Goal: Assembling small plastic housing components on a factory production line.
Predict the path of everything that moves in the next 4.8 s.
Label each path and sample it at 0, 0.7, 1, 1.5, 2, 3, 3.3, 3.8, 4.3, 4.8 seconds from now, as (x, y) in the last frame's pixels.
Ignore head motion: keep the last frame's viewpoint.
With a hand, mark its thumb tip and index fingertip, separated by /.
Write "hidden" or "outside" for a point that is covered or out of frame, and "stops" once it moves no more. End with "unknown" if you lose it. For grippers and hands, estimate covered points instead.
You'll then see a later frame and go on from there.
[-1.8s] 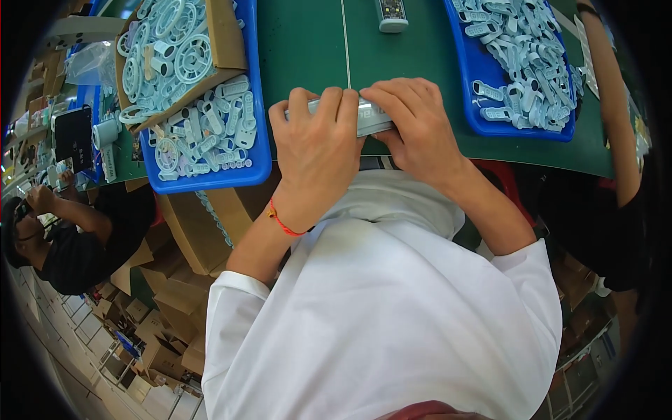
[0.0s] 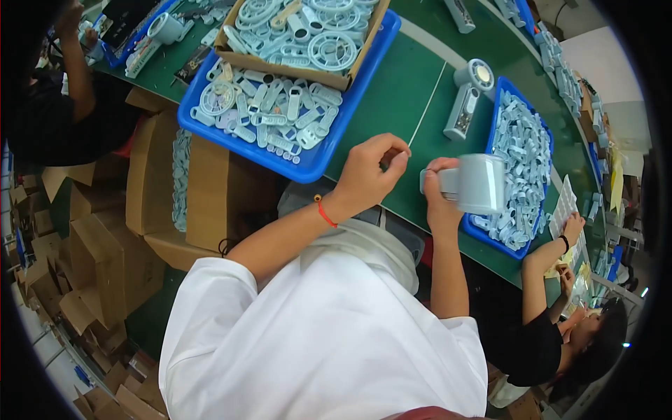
light blue handheld fan: (469, 184) (406, 159) (404, 159) (402, 162) (410, 157) outside outside outside hidden hidden
light blue handheld fan: hidden hidden hidden hidden hidden (502, 55) (523, 46) (337, 71) (396, 133) (421, 141)
small light blue cover plate: hidden hidden hidden hidden hidden hidden (423, 170) (432, 157) (439, 167) (431, 172)
left hand: (405, 153)/(406, 150) (392, 185)/(419, 156) (388, 171)/(417, 153) (390, 175)/(410, 159) (393, 170)/(426, 142) (515, 63)/(486, 52) (534, 21)/(519, 12) (373, 108)/(360, 56) (412, 160)/(398, 136) (432, 193)/(415, 141)
right hand: (423, 172)/(428, 166) (411, 197)/(423, 161) (404, 188)/(424, 159) (400, 189)/(420, 163) (405, 186)/(425, 152) (495, 169)/(499, 149) (429, 180)/(424, 168) (435, 165)/(430, 154) (441, 176)/(443, 154) (435, 177)/(438, 162)

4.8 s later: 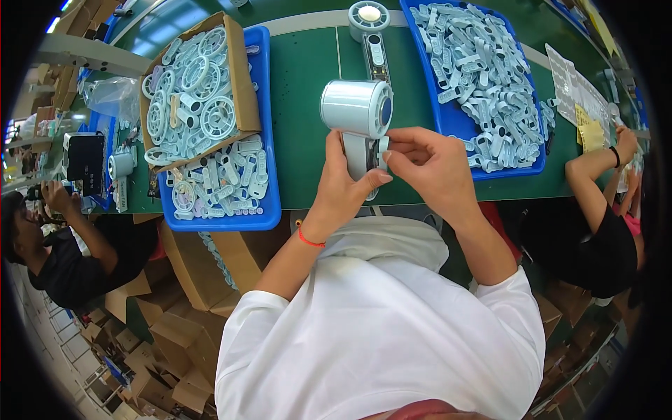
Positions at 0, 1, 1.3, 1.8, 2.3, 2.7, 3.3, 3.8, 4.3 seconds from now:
light blue handheld fan: (358, 128) (368, 128) (368, 129) (376, 136) (393, 144) (347, 157) (342, 149) outside outside
left hand: (393, 175)/(358, 127) (387, 174)/(360, 125) (390, 176)/(363, 124) (382, 184)/(363, 128) (347, 216)/(352, 214) (353, 182)/(352, 148) (348, 177)/(288, 146) outside outside
right hand: (388, 156)/(388, 137) (383, 159)/(393, 150) (384, 159)/(393, 151) (357, 177)/(359, 133) (366, 155)/(365, 138) (382, 180)/(366, 141) (377, 179)/(375, 140) (457, 136)/(449, 118) (460, 115)/(462, 94)

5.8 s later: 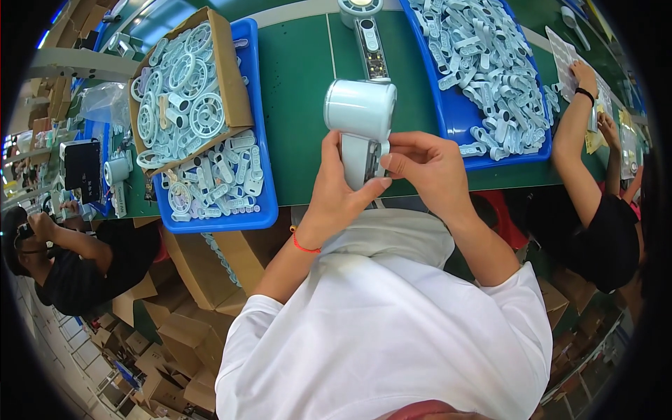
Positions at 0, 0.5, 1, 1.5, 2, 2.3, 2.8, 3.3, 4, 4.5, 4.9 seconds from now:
light blue handheld fan: (360, 128) (362, 123) (364, 121) (416, 125) (317, 149) (345, 155) (345, 123) outside outside stops
light blue handheld fan: (124, 45) (124, 45) (124, 45) (124, 45) (124, 45) (124, 45) (124, 45) (124, 45) outside (230, 21) (348, 125)
small light blue cover plate: (383, 157) (377, 152) (376, 152) hidden hidden hidden (373, 148) (311, 20) outside outside hidden
small light blue cover plate: hidden hidden hidden hidden hidden hidden hidden hidden (458, 104) (446, 91) (419, 119)
left hand: (385, 181)/(347, 126) (385, 169)/(349, 121) (379, 166)/(352, 120) (357, 170)/(308, 116) (388, 217)/(385, 198) (354, 178)/(350, 139) (340, 184)/(302, 117) (340, 36)/(296, 23) outside/(181, 23) unknown
right hand: (385, 158)/(384, 139) (381, 153)/(384, 143) (379, 151)/(387, 146) (371, 156)/(364, 115) (354, 156)/(343, 121) (378, 172)/(365, 133) (378, 165)/(380, 117) (465, 96)/(459, 81) (456, 110)/(456, 101) (458, 104)/(443, 83) (430, 128)/(422, 103)

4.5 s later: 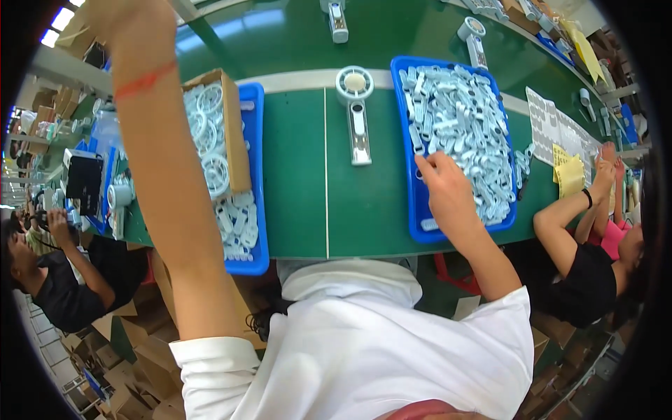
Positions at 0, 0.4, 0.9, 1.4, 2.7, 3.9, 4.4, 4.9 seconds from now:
light blue handheld fan: (233, 83) (332, 209) (347, 195) (351, 192) (352, 192) (324, 210) (327, 210) (346, 172)
small light blue cover plate: (421, 168) (395, 184) (365, 205) (362, 207) hidden hidden hidden (365, 193)
right hand: (431, 179)/(420, 161) (401, 206)/(396, 185) (364, 219)/(365, 202) (363, 213)/(370, 202) (347, 217)/(345, 193) (352, 230)/(337, 201) (351, 230)/(337, 205) (355, 221)/(359, 182)

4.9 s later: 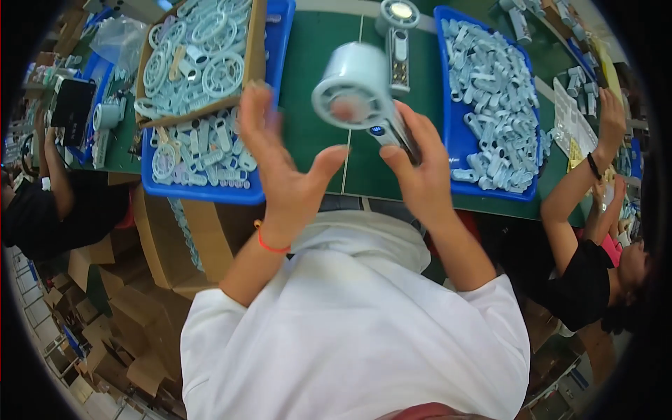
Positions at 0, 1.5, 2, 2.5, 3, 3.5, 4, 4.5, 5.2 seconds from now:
light blue handheld fan: (370, 105) (535, 17) stops
light blue handheld fan: hidden hidden hidden (363, 116) (370, 120) (373, 117) (378, 122) (426, 134) (345, 140)
small light blue cover plate: (383, 135) outside outside hidden hidden hidden hidden hidden hidden
small light blue cover plate: hidden (463, 123) (437, 112) (386, 145) (386, 149) (383, 147) (382, 152) hidden hidden
right hand: (383, 149)/(394, 105) (465, 130)/(467, 110) (437, 117)/(430, 87) (389, 154)/(390, 132) (388, 150)/(391, 138) (387, 149)/(395, 146) (387, 149)/(395, 147) (379, 145)/(382, 114) (375, 165)/(369, 121)

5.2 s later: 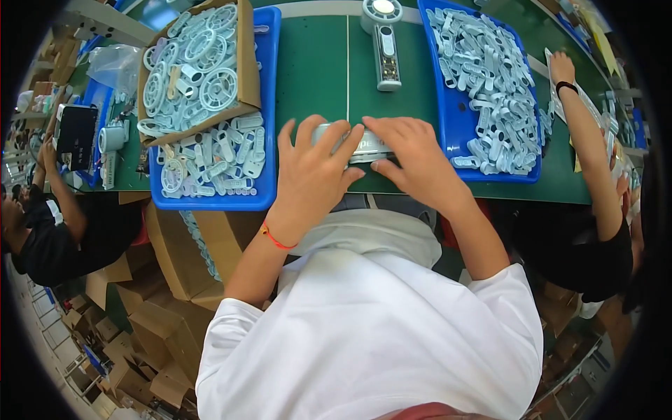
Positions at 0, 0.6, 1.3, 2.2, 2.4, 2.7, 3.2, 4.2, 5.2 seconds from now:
light blue handheld fan: (346, 142) (351, 145) (337, 83) outside outside outside hidden hidden hidden
light blue handheld fan: (133, 7) (133, 7) (133, 7) outside outside (288, 10) (370, 119) (389, 116) (413, 134)
small light blue cover plate: hidden hidden (345, 113) outside outside hidden hidden hidden hidden
small light blue cover plate: hidden hidden hidden hidden (458, 110) (435, 107) (392, 147) (395, 149) hidden
left hand: (357, 170)/(360, 131) (356, 166)/(363, 132) (380, 118)/(354, 86) outside/(253, 0) outside (347, 26)/outside (391, 163)/(370, 119) (394, 171)/(370, 113) (339, 168)/(343, 158)
right hand: (378, 163)/(367, 121) (381, 166)/(372, 133) (468, 136)/(474, 121) (447, 130)/(444, 110) (457, 120)/(450, 98) (434, 117)/(429, 86) (397, 154)/(394, 130) (397, 153)/(405, 146) (362, 142)/(362, 124)

